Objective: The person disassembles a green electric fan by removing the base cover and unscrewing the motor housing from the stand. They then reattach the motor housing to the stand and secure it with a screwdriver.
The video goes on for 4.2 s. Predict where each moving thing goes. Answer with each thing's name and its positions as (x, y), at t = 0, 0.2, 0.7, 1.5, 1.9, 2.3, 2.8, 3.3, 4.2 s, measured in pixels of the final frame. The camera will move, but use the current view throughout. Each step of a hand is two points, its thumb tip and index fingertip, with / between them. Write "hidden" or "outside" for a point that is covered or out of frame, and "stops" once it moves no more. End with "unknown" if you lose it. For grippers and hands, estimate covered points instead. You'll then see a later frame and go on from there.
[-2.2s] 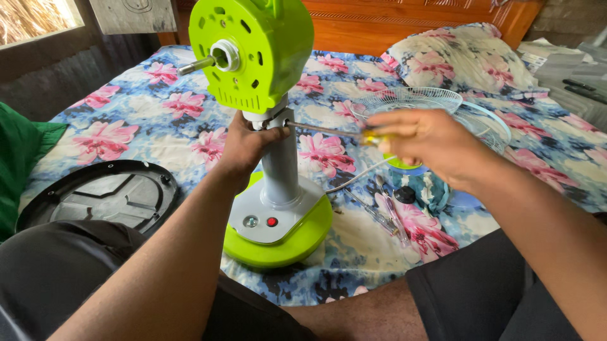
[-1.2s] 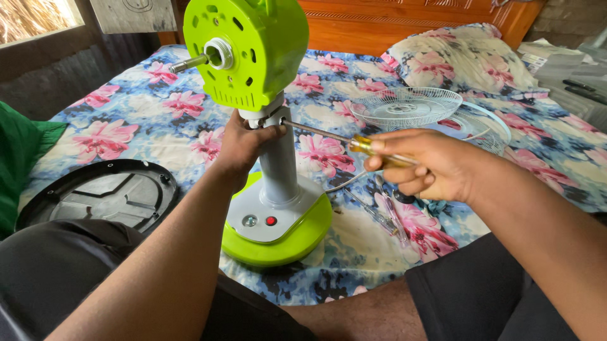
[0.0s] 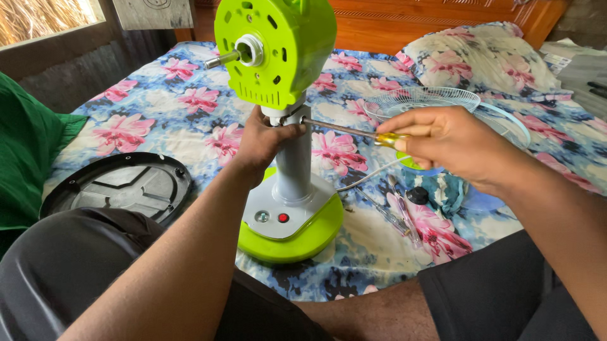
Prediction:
yellow-handled screwdriver: (381, 138) (381, 144) (378, 142) (379, 147) (382, 145) (382, 137) (378, 146) (378, 148) (376, 153)
left hand: (301, 130)/(289, 106) (301, 131)/(289, 105) (299, 130)/(286, 105) (303, 132)/(289, 107) (304, 130)/(288, 108) (304, 129)/(283, 106) (316, 120)/(290, 108) (309, 114)/(291, 108) (306, 119)/(288, 111)
right hand: (402, 148)/(385, 133) (400, 138)/(375, 143) (394, 140)/(377, 133) (402, 139)/(387, 146) (393, 147)/(386, 146) (399, 145)/(390, 138) (385, 164)/(373, 136) (407, 146)/(390, 137) (393, 163)/(379, 153)

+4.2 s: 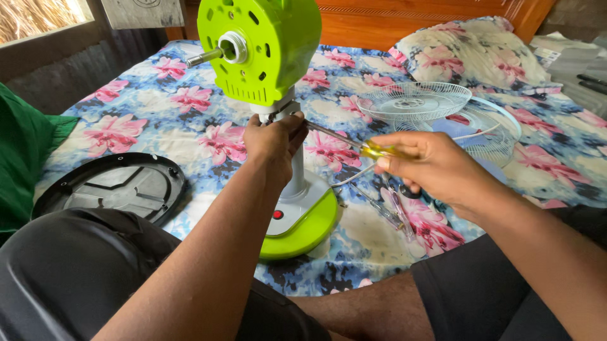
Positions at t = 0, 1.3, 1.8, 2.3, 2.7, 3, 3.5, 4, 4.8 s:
yellow-handled screwdriver: (368, 149) (363, 139) (363, 137) (361, 135) (363, 133) (367, 140) (364, 140) (367, 139) (368, 144)
left hand: (298, 116)/(280, 107) (307, 116)/(314, 120) (306, 109)/(315, 121) (299, 117)/(309, 120) (303, 115)/(307, 118) (302, 117)/(311, 117) stops
right hand: (385, 158)/(372, 149) (393, 145)/(376, 140) (390, 157)/(380, 137) (385, 158)/(374, 134) (395, 139)/(382, 132) (393, 150)/(381, 138) (398, 138)/(373, 139) (401, 126)/(377, 132) (390, 156)/(378, 142)

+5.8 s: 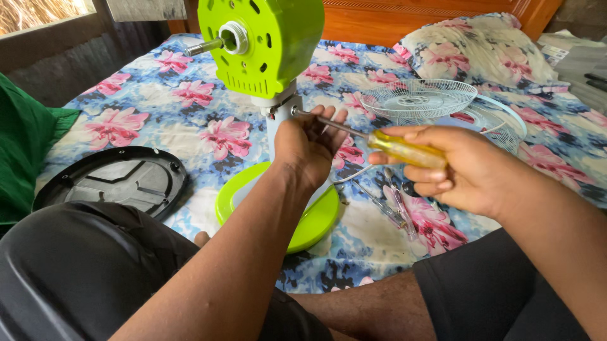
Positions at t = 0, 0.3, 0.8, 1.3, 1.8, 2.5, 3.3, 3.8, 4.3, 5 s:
yellow-handled screwdriver: (373, 139) (376, 131) (376, 137) (375, 133) (379, 137) (380, 133) (401, 133) (392, 130) (383, 139) (380, 145)
left hand: (310, 112)/(321, 110) (323, 112)/(329, 117) (327, 110)/(333, 118) (321, 108)/(328, 123) (318, 115)/(324, 116) (303, 109)/(315, 110) (300, 112)/(306, 110) stops
right hand: (408, 140)/(383, 142) (408, 132)/(389, 131) (402, 152)/(393, 138) (395, 154)/(386, 131) (408, 147)/(393, 136) (409, 152)/(398, 133) (437, 140)/(424, 126) (429, 136)/(415, 126) (421, 134)/(406, 141) (413, 145)/(397, 154)

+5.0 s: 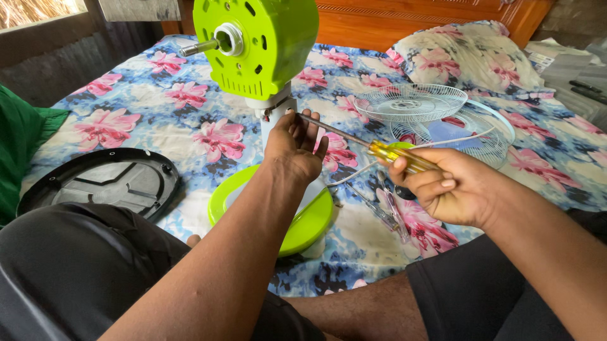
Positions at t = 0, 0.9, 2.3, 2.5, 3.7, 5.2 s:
right hand: (406, 148)/(390, 157) (395, 156)/(390, 139) (407, 138)/(376, 151) (397, 167)/(384, 140) (396, 169)/(382, 144) (409, 146)/(389, 147)

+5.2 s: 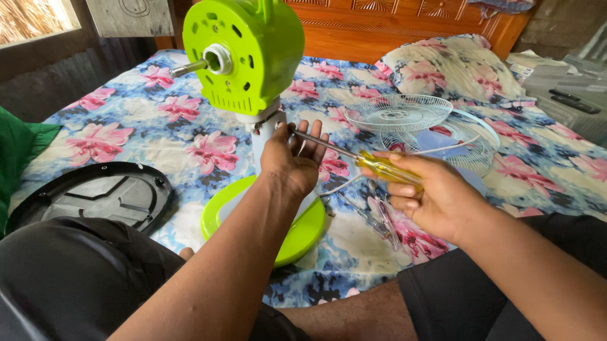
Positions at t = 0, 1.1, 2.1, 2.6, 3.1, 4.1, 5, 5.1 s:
yellow-handled screwdriver: (362, 160) (364, 153) (365, 158) (381, 143) (380, 167) (374, 171) (355, 212) (353, 215)
right hand: (393, 156)/(375, 157) (396, 161)/(385, 146) (380, 173)/(372, 157) (398, 162)/(395, 140) (393, 173)/(390, 167) (385, 176)/(383, 173) (369, 226)/(355, 201) (369, 230)/(353, 207)

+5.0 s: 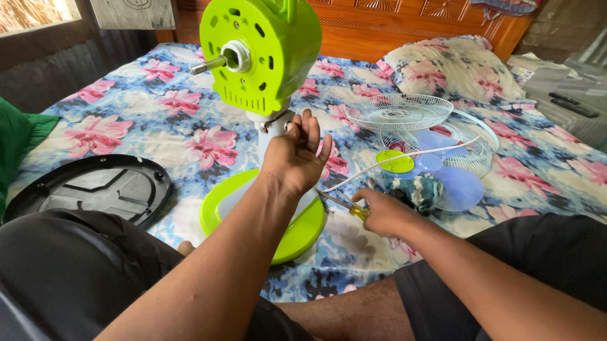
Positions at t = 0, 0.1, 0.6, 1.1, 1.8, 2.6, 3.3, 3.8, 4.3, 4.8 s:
yellow-handled screwdriver: (355, 209) (352, 213) (391, 142) (397, 151) (376, 168) (371, 167) (375, 151) (377, 148) stops
left hand: (292, 126)/(298, 117) (290, 123)/(298, 114) (290, 123)/(295, 118) (286, 118)/(291, 118) (288, 128)/(301, 115) (289, 128)/(302, 118) (289, 126)/(304, 121) (289, 126)/(306, 121) stops
right hand: (369, 224)/(355, 199) (369, 228)/(353, 205) (410, 164)/(403, 163) (418, 167)/(414, 168) (401, 175)/(394, 184) (393, 178)/(379, 168) (406, 162)/(401, 155) (411, 164)/(400, 150) (411, 167)/(400, 154) (420, 161)/(405, 152)

